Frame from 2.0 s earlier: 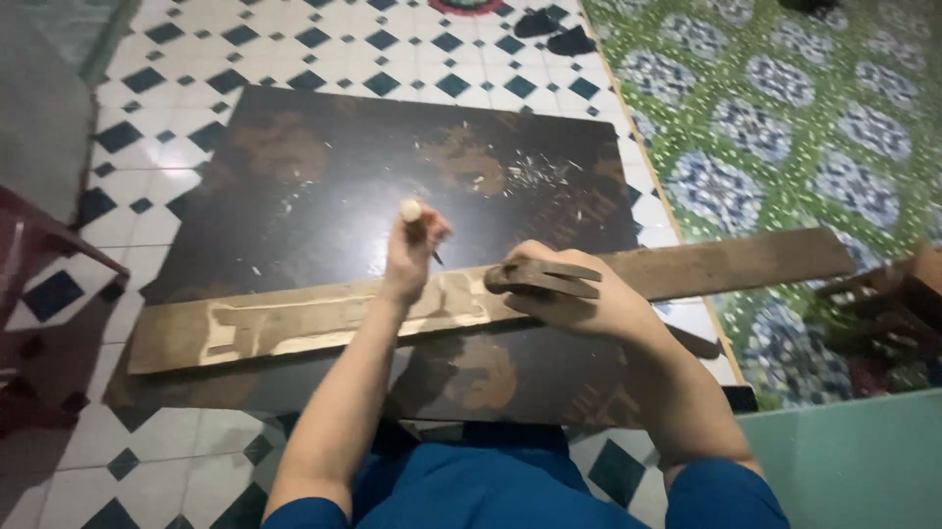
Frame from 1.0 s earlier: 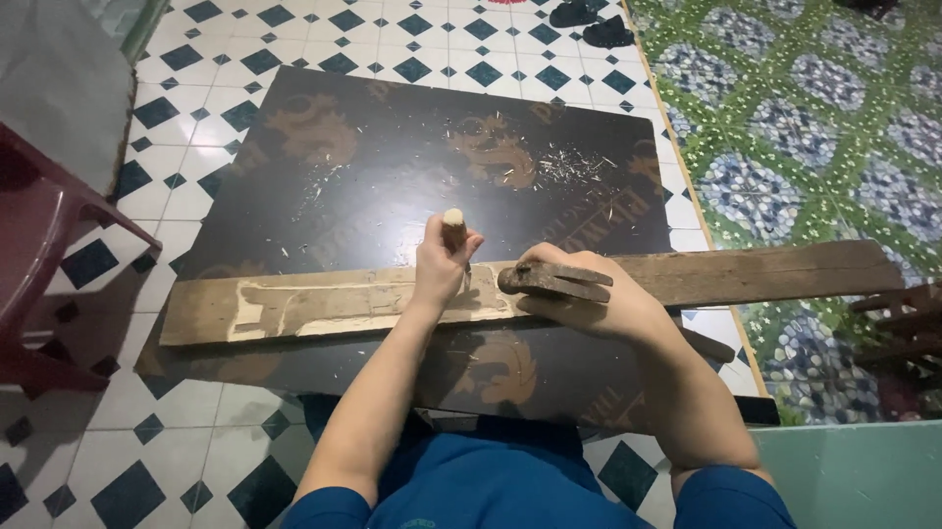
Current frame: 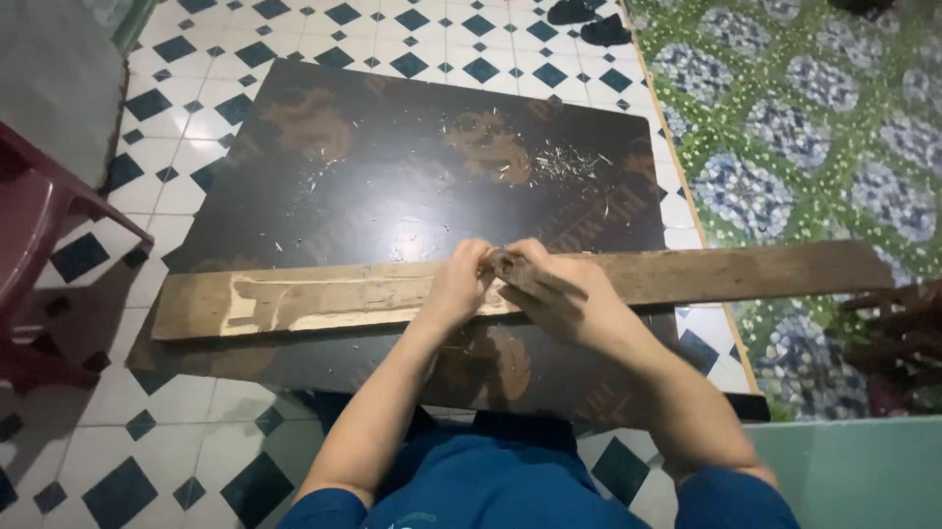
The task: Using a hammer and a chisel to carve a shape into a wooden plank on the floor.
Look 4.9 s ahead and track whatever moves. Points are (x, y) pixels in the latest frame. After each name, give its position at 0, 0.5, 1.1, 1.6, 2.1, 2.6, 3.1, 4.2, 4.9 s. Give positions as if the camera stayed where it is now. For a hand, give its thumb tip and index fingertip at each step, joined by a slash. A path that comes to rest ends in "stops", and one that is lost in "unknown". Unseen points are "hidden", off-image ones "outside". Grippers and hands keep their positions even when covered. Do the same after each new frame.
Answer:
claw hammer: (542, 282) (544, 298) (579, 306) (524, 249) (536, 268) (570, 289) (555, 271) (565, 273) (610, 270)
wooden-handled chisel: (484, 267) (418, 228) (447, 255) (469, 258) (436, 238) (444, 245) (453, 248) (464, 231) (458, 249)
left hand: (500, 270)/(493, 257) (429, 214)/(420, 214) (466, 259)/(459, 253) (491, 263)/(480, 246) (457, 234)/(432, 226) (460, 247)/(452, 237) (471, 257)/(463, 246) (483, 242)/(473, 227) (483, 247)/(479, 248)
right hand: (506, 294)/(514, 258) (509, 311)/(519, 291) (542, 321)/(547, 292) (472, 254)/(486, 233) (490, 286)/(516, 271) (527, 298)/(535, 268) (515, 286)/(521, 251) (525, 289)/(532, 258) (559, 288)/(562, 246)

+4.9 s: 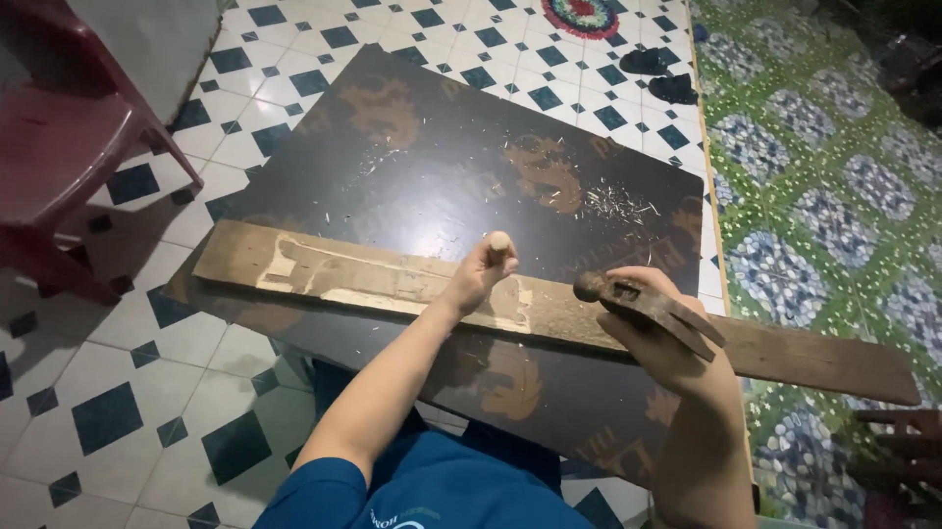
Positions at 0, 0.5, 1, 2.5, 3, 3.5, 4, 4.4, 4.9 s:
claw hammer: (648, 310) (645, 305) (657, 279) (615, 368) (619, 339) (632, 312) (596, 224) (571, 242) (586, 257)
wooden-handled chisel: (496, 257) (497, 258) (509, 273) (504, 259) (502, 261) (506, 259) (512, 259) (493, 274) (486, 274)
left hand: (521, 261)/(516, 261) (523, 263)/(516, 261) (533, 276)/(520, 273) (496, 251)/(514, 262) (490, 250)/(514, 263) (499, 248)/(518, 266) (511, 252)/(522, 270) (516, 283)/(516, 266) (520, 283)/(509, 281)
right hand: (593, 316)/(604, 277) (594, 302)/(600, 268) (592, 270)/(619, 216) (577, 365)/(590, 337) (577, 343)/(587, 310) (571, 313)/(589, 277) (545, 230)/(564, 214) (529, 248)/(551, 245) (542, 261)/(554, 222)

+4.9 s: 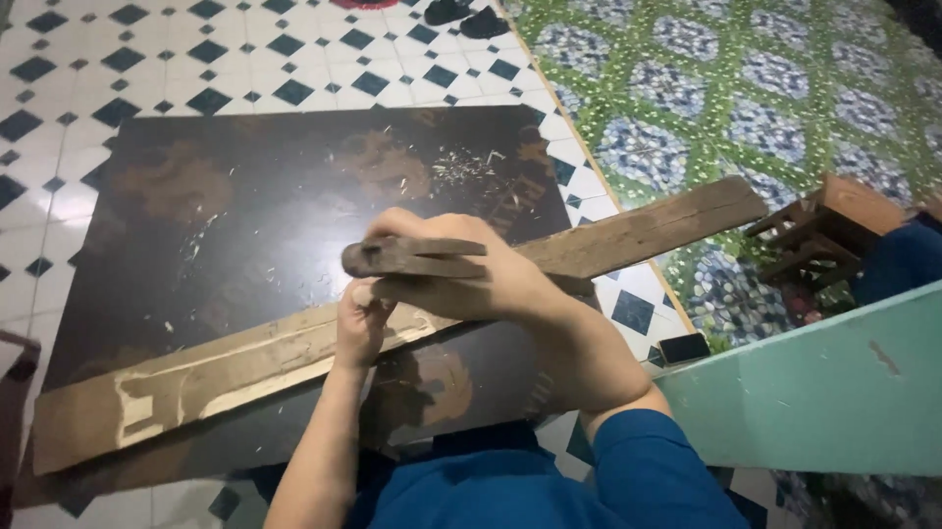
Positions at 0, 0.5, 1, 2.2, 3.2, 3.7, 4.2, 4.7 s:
claw hammer: (418, 260) (468, 261) (464, 269) (398, 280) (486, 273) (494, 280) (473, 274) (475, 296)
wooden-handled chisel: (368, 301) (361, 270) (375, 287) (370, 298) (365, 275) (361, 277) (371, 288) (395, 307)
left hand: (404, 293)/(395, 295) (378, 275)/(389, 269) (388, 288)/(394, 285) (401, 283)/(415, 273) (395, 258)/(374, 261) (379, 270)/(370, 264) (397, 280)/(376, 287) (419, 299)/(409, 291)
right hand: (376, 287)/(370, 242) (433, 286)/(423, 250) (427, 297)/(419, 260) (364, 288)/(392, 274) (447, 304)/(439, 266) (450, 302)/(443, 266) (431, 301)/(421, 264) (431, 320)/(419, 272)

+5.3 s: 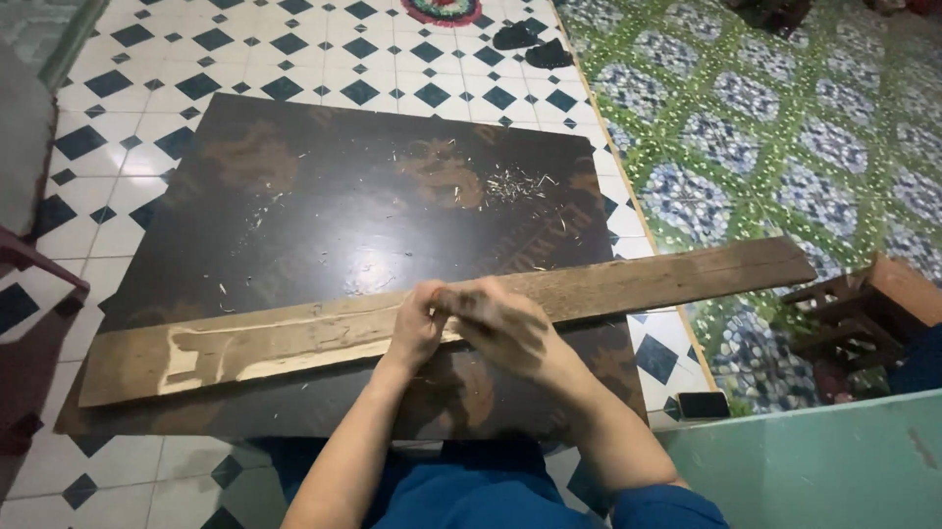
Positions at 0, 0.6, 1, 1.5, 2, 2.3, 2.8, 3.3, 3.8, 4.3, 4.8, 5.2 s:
claw hammer: (492, 317) (527, 355) (556, 366) (595, 369) (584, 373) (580, 375) (540, 351) (571, 357) (561, 360) (499, 384) (401, 415) (397, 404)
wooden-handled chisel: (437, 306) (385, 266) (477, 320) (487, 319) (466, 320) (461, 317) (462, 309) (478, 322) (391, 295) (413, 315) (392, 324) (397, 323)
left hand: (453, 300)/(445, 295) (402, 252)/(408, 263) (512, 346)/(490, 328) (524, 325)/(493, 330) (499, 317)/(477, 327) (493, 312)/(471, 324) (491, 303)/(475, 315) (487, 325)/(487, 329) (410, 278)/(404, 303) (414, 310)/(430, 314) (421, 317)/(410, 326) (419, 322)/(416, 323)
right hand: (450, 322)/(463, 296) (489, 367)/(492, 336) (529, 377)/(518, 340) (567, 377)/(564, 339) (553, 380)/(551, 344) (546, 382)/(557, 336) (504, 357)/(508, 328) (534, 363)/(535, 344) (531, 366)/(526, 344) (475, 406)/(466, 359) (374, 412)/(369, 379) (372, 388)/(365, 364)

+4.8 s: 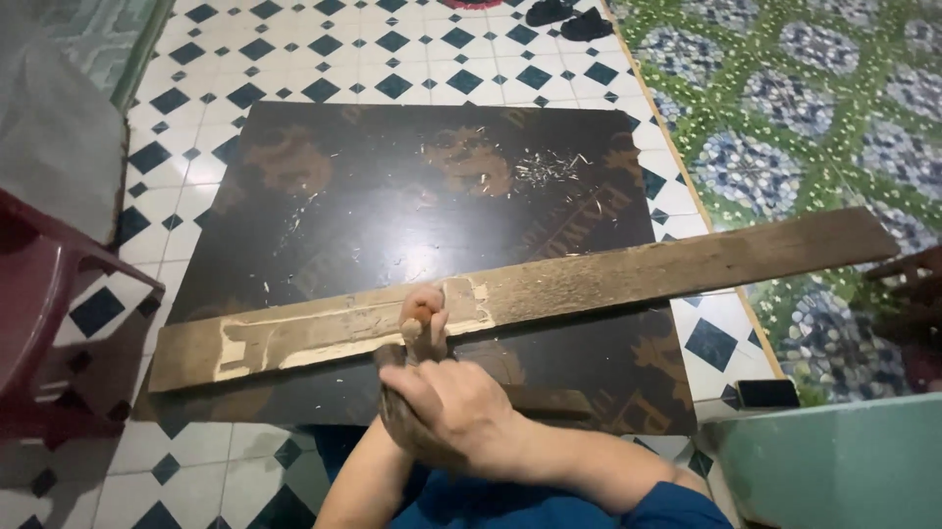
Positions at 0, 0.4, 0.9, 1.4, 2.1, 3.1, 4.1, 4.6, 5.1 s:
claw hammer: (419, 408) (420, 397) (404, 411) (466, 403) (579, 288) (593, 238) (619, 305) (600, 317) (597, 305)
wooden-handled chisel: (418, 317) (422, 316) (423, 316) (412, 278) (468, 241) (471, 252) (514, 298) (493, 290) (508, 287)
left hand: (446, 309)/(435, 319) (444, 315)/(441, 316) (417, 321)/(437, 316) (431, 292)/(422, 278) (467, 229)/(484, 250) (472, 241)/(480, 258) (532, 299)/(521, 303) (529, 288)/(502, 299) (530, 286)/(518, 292)
right hand: (394, 406)/(386, 374) (396, 381)/(388, 359) (382, 407)/(366, 373) (465, 417)/(433, 373) (536, 305)/(544, 244) (546, 252)/(556, 194) (592, 315)/(594, 288) (564, 328)/(580, 287) (567, 317)/(576, 301)

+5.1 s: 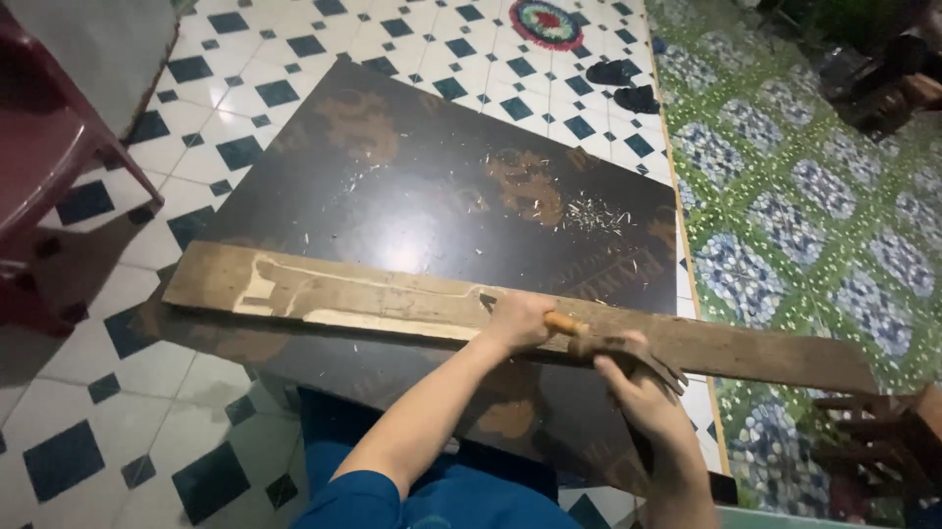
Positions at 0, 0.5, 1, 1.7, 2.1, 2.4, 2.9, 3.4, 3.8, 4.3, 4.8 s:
claw hammer: (630, 357) (651, 384) (583, 331) (484, 316) (494, 308) (575, 315) (609, 352) (637, 349) (660, 363) (644, 349) (636, 337)
wooden-handled chisel: (536, 314) (512, 302) (456, 301) (425, 293) (417, 294) (412, 295) (457, 303) (530, 317) (530, 316) (522, 308) (456, 275)
left hand: (557, 320)/(543, 322) (533, 294)/(519, 311) (485, 287)/(480, 301) (479, 278)/(472, 288) (473, 277)/(467, 286) (406, 271)/(410, 286) (473, 286)/(475, 307) (566, 322)/(534, 326) (560, 310)/(537, 323) (554, 300)/(527, 316) (489, 260)/(480, 285)
right hand: (600, 360)/(608, 348) (623, 379)/(627, 358) (539, 330)/(544, 293) (465, 356)/(464, 303) (484, 326)/(481, 305) (536, 327)/(539, 320) (569, 354)/(576, 332) (606, 356)/(606, 327) (628, 366)/(627, 338) (609, 357)/(609, 329) (596, 337)/(595, 311)

